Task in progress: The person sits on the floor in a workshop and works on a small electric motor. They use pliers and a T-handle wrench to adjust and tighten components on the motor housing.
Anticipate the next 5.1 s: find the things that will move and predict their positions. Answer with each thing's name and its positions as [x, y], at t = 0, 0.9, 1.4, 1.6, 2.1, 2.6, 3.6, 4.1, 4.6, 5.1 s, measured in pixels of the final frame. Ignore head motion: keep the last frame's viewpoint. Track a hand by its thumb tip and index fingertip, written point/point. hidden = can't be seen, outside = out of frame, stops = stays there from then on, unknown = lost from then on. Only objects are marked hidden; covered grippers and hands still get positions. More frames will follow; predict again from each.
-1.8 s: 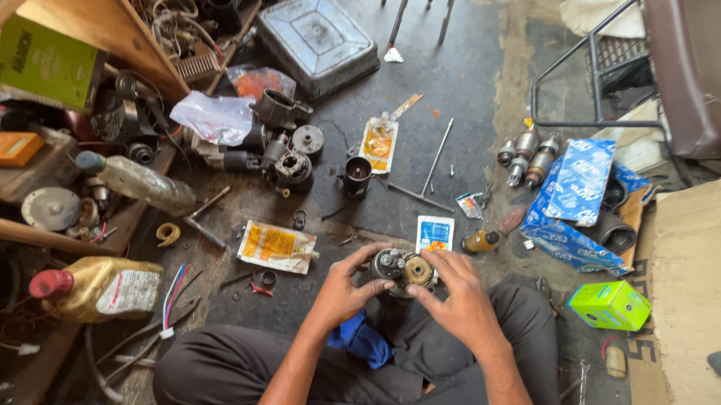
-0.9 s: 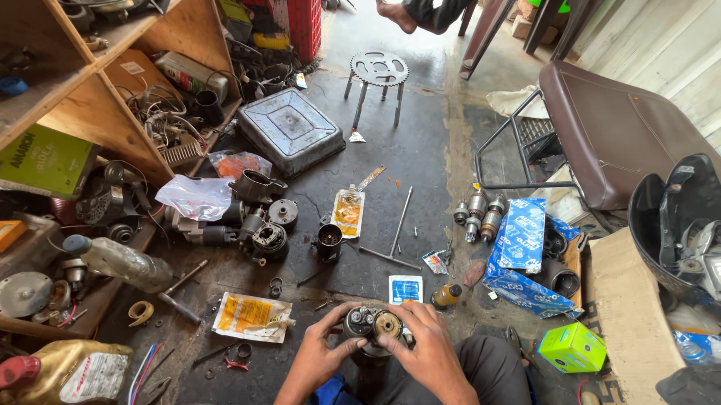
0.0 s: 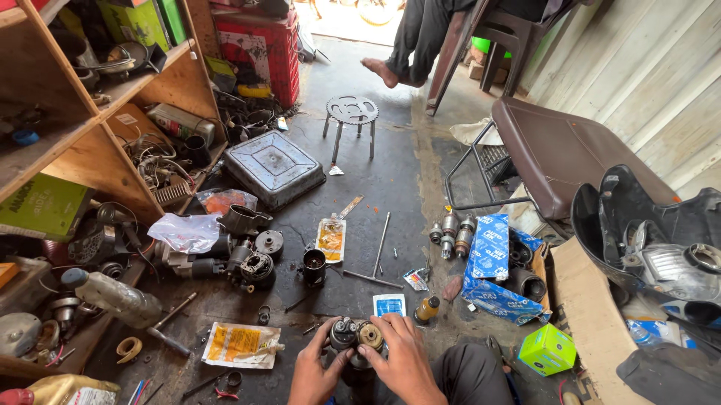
left hand: [350, 350]/[337, 315] [350, 354]/[336, 317] [341, 365]/[327, 340] [373, 400]/[377, 380] outside [393, 394]/[383, 390] [388, 384]/[376, 383] outside [412, 402]/[387, 404] [412, 403]/[391, 403]
right hand: [361, 349]/[372, 319] [362, 361]/[371, 317] [389, 365]/[394, 358] [380, 385]/[401, 382] outside/[401, 387] outside/[401, 380] [375, 391]/[412, 366] [393, 394]/[434, 351] [415, 382]/[445, 350] [407, 388]/[445, 350]

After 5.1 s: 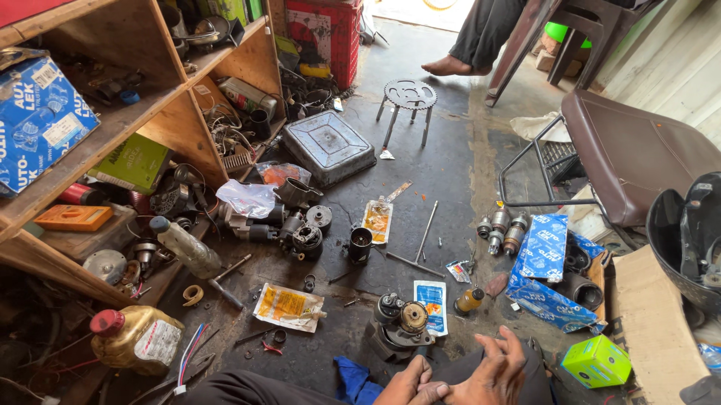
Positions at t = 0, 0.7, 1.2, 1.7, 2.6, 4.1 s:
left hand: [444, 385]/[423, 382] [421, 351]/[404, 353] [420, 351]/[402, 358] [419, 356]/[414, 349] [428, 354]/[411, 353] [424, 356]/[417, 345]
right hand: [441, 370]/[485, 340] [410, 342]/[459, 304] [416, 346]/[455, 301] [413, 353]/[454, 307] [418, 347]/[456, 310] [423, 340]/[473, 314]

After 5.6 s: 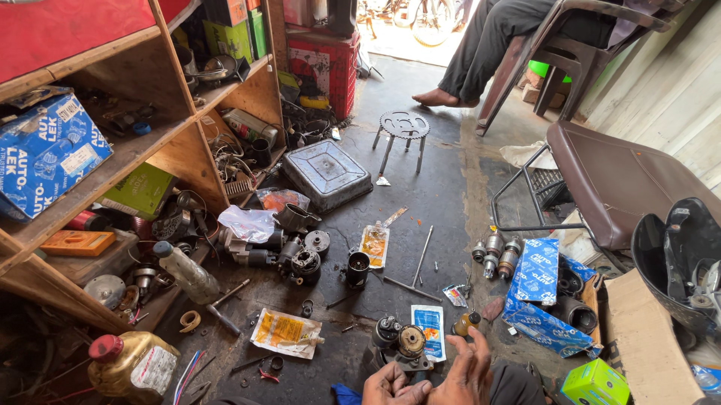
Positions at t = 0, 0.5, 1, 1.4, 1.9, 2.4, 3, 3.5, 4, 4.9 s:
left hand: [425, 385]/[397, 390] [420, 382]/[393, 389] [425, 388]/[402, 393] [425, 386]/[398, 392] [423, 386]/[403, 384] [414, 372]/[398, 373] [398, 355]/[381, 367] [408, 380]/[401, 370] [418, 393]/[420, 391] outside
right hand: [429, 375]/[454, 336] [428, 379]/[455, 337] [435, 381]/[453, 338] [428, 379]/[451, 337] [423, 381]/[456, 337] [409, 378]/[446, 342] [403, 383]/[444, 340] [430, 373]/[431, 368] [425, 391]/[438, 384] [423, 404]/[440, 378]

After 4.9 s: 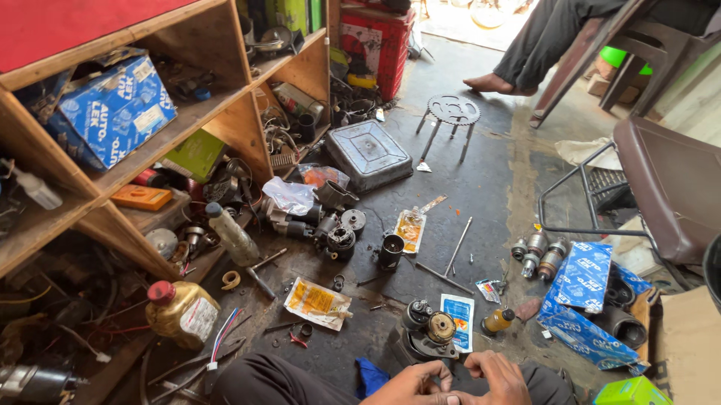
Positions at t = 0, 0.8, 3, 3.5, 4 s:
left hand: [453, 399]/[444, 391] [452, 398]/[441, 393] [451, 388]/[447, 387] [455, 385]/[450, 383] [456, 379]/[449, 380]
right hand: [450, 387]/[470, 366] [451, 389]/[470, 365] [472, 368]/[473, 357] [471, 369]/[474, 357] [479, 367]/[473, 354]

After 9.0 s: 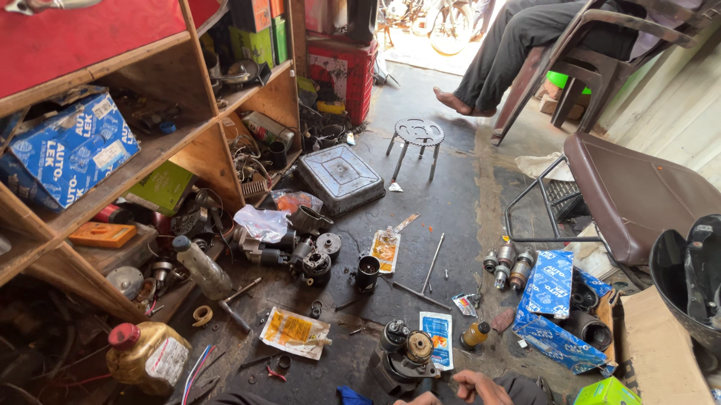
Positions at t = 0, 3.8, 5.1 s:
left hand: outside/[439, 404] [379, 299]/[373, 293] [351, 299]/[347, 296]
right hand: [460, 387]/[456, 371] outside [503, 80]/[474, 91]

